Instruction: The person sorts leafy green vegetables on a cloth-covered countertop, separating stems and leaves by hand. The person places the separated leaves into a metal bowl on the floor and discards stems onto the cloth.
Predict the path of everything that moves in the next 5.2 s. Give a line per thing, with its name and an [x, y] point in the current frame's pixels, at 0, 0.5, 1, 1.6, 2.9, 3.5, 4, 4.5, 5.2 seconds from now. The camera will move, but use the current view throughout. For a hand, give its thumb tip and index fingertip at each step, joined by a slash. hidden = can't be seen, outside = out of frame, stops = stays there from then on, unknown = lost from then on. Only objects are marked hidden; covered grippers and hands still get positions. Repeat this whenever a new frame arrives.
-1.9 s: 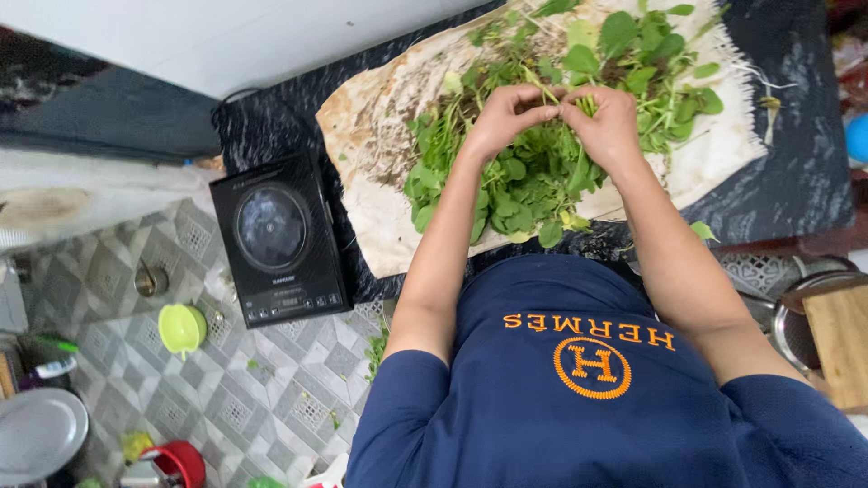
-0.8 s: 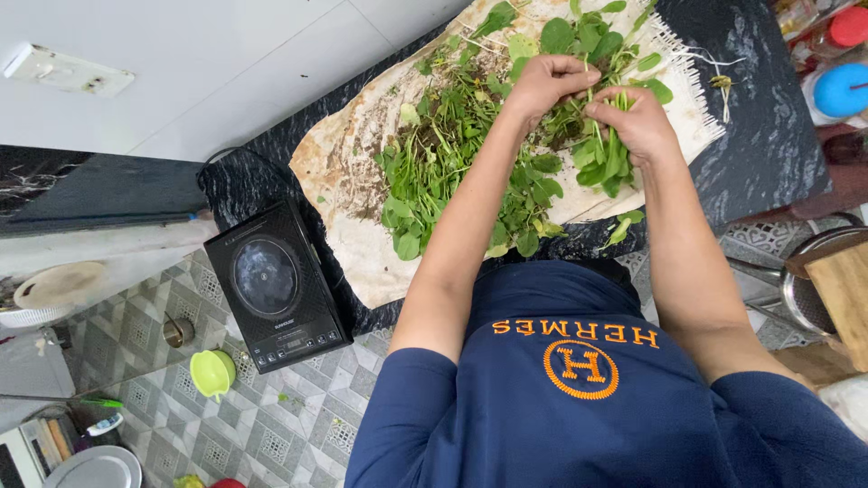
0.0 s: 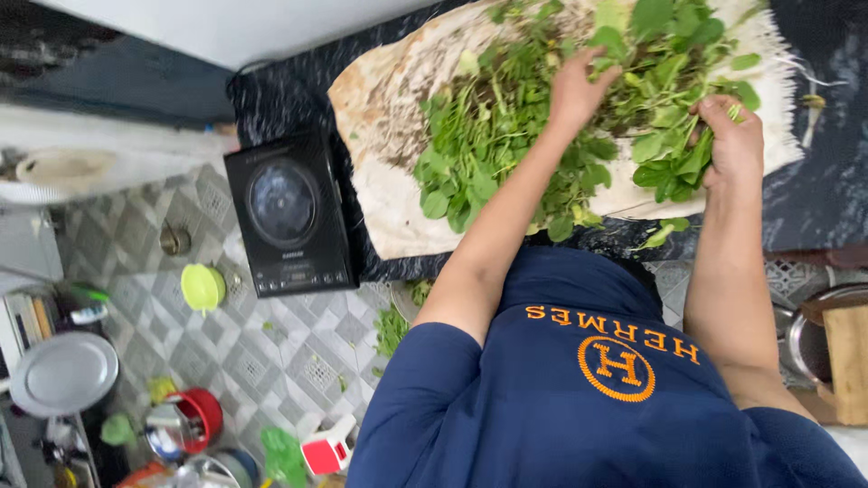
bunch of green leaves: [678, 160] [595, 190] [606, 195] [567, 186] [653, 143] [596, 161] [609, 155] [700, 145] [611, 183]
thick-stemmed leafy sprig: hidden hidden hidden [477, 140] [504, 161] [521, 123] [579, 90] [629, 63] hidden
left hand: [617, 72]/[600, 50] [466, 85]/[463, 79] [496, 89]/[485, 72] [417, 109]/[420, 106] [448, 122]/[449, 116] [479, 97]/[481, 93] [562, 77]/[563, 72] [621, 46]/[613, 46] [450, 116]/[445, 122]
right hand: [704, 101]/[699, 105] [579, 146]/[580, 148] [584, 162]/[584, 161] [535, 149]/[534, 133] [679, 71]/[660, 69] [556, 112]/[560, 102] [593, 102]/[596, 97] [731, 81]/[726, 84] [604, 127]/[599, 140]

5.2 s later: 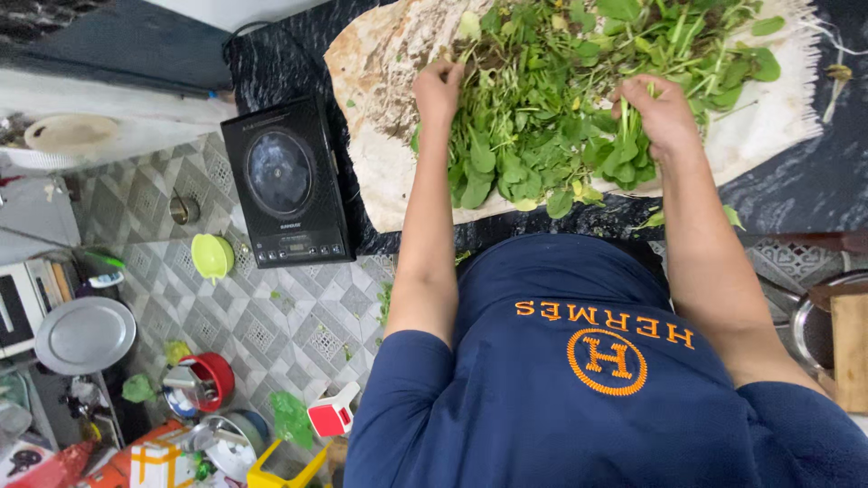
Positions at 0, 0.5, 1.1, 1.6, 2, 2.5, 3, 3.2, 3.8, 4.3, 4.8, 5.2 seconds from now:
bunch of green leaves: [627, 146] [592, 164] [563, 153] [530, 150] [554, 138] [625, 120] [645, 113] [708, 112] [681, 88] [650, 106] [674, 119] [707, 120]
leafy green sprig: hidden hidden [458, 90] [502, 104] [527, 100] [545, 98] [591, 49] [642, 23] hidden hidden hidden hidden
left hand: [459, 66]/[454, 73] [467, 58]/[459, 37] [462, 50]/[463, 36] [503, 70]/[504, 71] [506, 80]/[499, 85] [514, 73]/[509, 77] [575, 38]/[567, 50] [635, 12]/[622, 6] outside [635, 8]/[652, 0] [682, 48]/[698, 41] [678, 29]/[670, 12]
right hand: [625, 83]/[618, 97] [562, 127]/[567, 127] [536, 111]/[537, 106] [507, 103]/[511, 99] [543, 84]/[543, 82] [571, 71]/[581, 56] [649, 42]/[645, 51] [738, 33]/[734, 38] [685, 31]/[693, 27] [643, 33]/[655, 22] [686, 72]/[690, 64] [739, 67]/[742, 58]

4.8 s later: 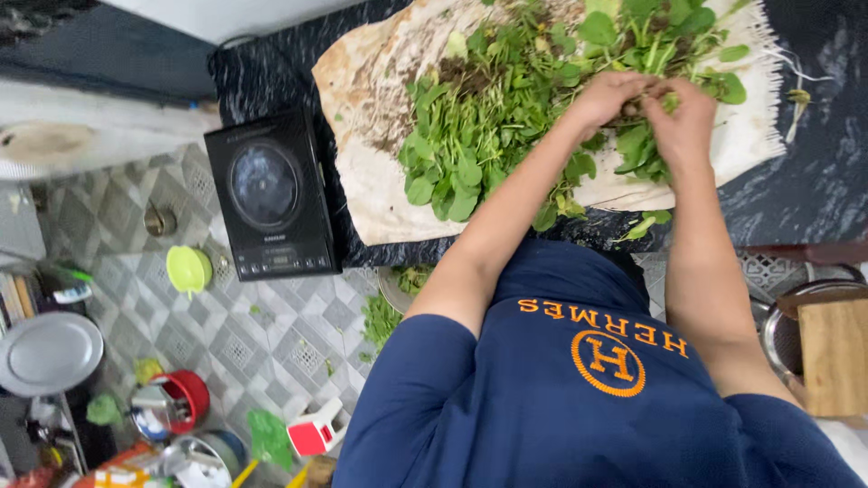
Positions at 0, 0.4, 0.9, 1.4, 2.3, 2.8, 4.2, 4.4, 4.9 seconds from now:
bunch of green leaves: [644, 146] [674, 147] [591, 188] [517, 209] [460, 191] [482, 177] [663, 107] [670, 113] [476, 167]
left hand: [647, 81]/[661, 75] [642, 65]/[635, 49] [439, 120]/[436, 118] [424, 180]/[412, 179] [427, 157]/[427, 153] [446, 112]/[430, 105] [417, 139]/[425, 123] [423, 137]/[432, 118] [435, 134]/[424, 95]
right hand: [652, 104]/[656, 97] [699, 99]/[701, 92] [588, 140]/[592, 134] [499, 174]/[497, 169] [437, 157]/[438, 143] [466, 147]/[466, 139] [588, 88]/[596, 62] [590, 76]/[597, 69] [449, 122]/[451, 115]

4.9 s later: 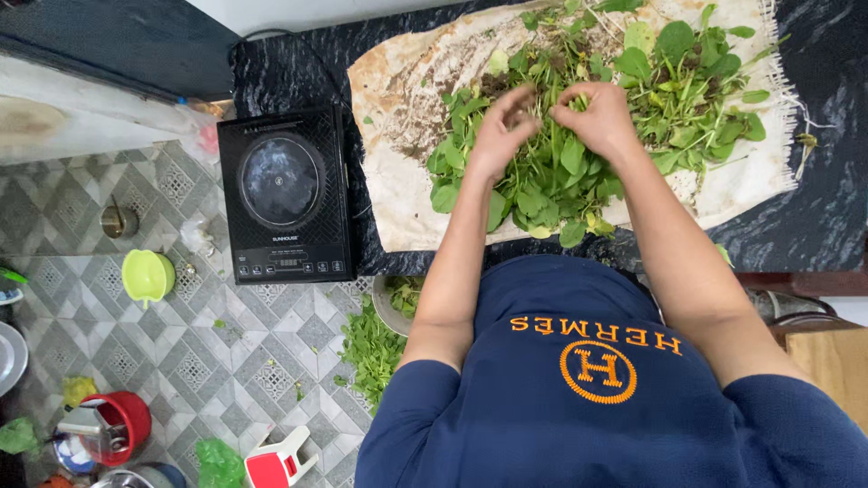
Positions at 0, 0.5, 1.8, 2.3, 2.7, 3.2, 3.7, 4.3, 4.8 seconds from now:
bunch of green leaves: [572, 160] [574, 146] [585, 174] [585, 186] [581, 188] [649, 157] [574, 200] [599, 170] [593, 171]
thin leafy sprig: hidden hidden [508, 150] [513, 153] [525, 154] [529, 161] [527, 145] hidden hidden
left hand: [539, 121]/[533, 82] [544, 89]/[545, 86] [501, 126]/[492, 124] [510, 118]/[502, 115] [509, 106]/[502, 107] [509, 113]/[504, 108] [513, 111]/[508, 108] [477, 124]/[474, 130] [487, 84]/[485, 94]
right hand: [554, 112]/[556, 105] [574, 92]/[579, 89] [573, 126]/[573, 129] [558, 151]/[558, 147] [538, 158]/[535, 149] [630, 111]/[635, 106] [536, 165]/[539, 159] [588, 124]/[591, 124] [575, 130]/[571, 122]

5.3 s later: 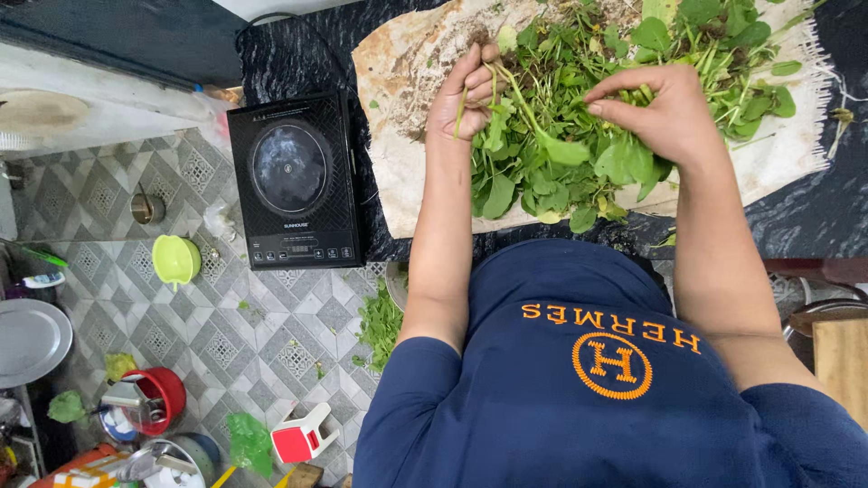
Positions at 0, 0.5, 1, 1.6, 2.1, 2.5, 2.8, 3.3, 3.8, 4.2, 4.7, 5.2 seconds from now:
bunch of green leaves: [631, 156] [589, 166] [653, 160] outside [809, 128] [821, 110] [817, 100] [817, 116] [824, 238] [636, 226] [451, 362] [416, 346]
leafy sprig with muddy root: [522, 106] [536, 107] [557, 93] [637, 101] [716, 86] [752, 63] [752, 50] [763, 55] hidden hidden hidden hidden
left hand: [473, 46]/[485, 56] [498, 39]/[508, 50] [517, 27]/[529, 37] [591, 36]/[607, 41] [671, 17]/[680, 27] outside/[726, 4] outside outside/[774, 10] [800, 34]/[775, 27] [477, 218]/[484, 215] [411, 334]/[414, 320] [411, 442]/[414, 436]
right hand: [594, 109]/[591, 97] [548, 120]/[529, 112] [627, 115]/[624, 110] [766, 71]/[770, 64] [740, 100]/[732, 88] [771, 60]/[785, 50] [779, 45]/[784, 31] [841, 55]/[843, 50] outside/[863, 188] [623, 178]/[631, 182] [422, 351]/[425, 350] [389, 337]/[394, 334]

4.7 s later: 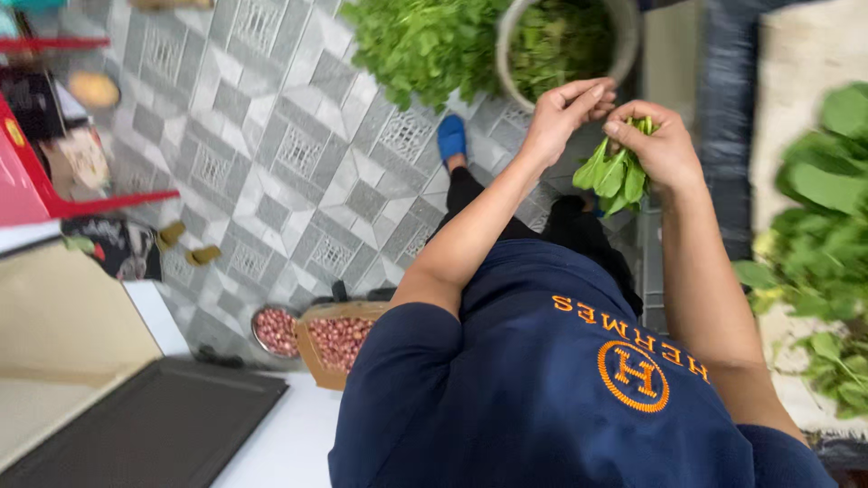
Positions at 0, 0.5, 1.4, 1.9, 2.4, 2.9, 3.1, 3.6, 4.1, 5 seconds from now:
bunch of green leaves: [614, 169] [495, 84] hidden hidden hidden hidden hidden hidden hidden hidden
heap of vegetable stems and scraps: [841, 373] [841, 373] [841, 373] [841, 373] outside outside outside outside outside outside
left hand: [594, 90]/[606, 81] [411, 147]/[415, 145] [569, 38]/[566, 44] outside outside outside outside outside outside outside
right hand: [608, 126]/[609, 128] [487, 41]/[492, 45] [565, 109]/[562, 113] outside outside outside outside outside outside outside

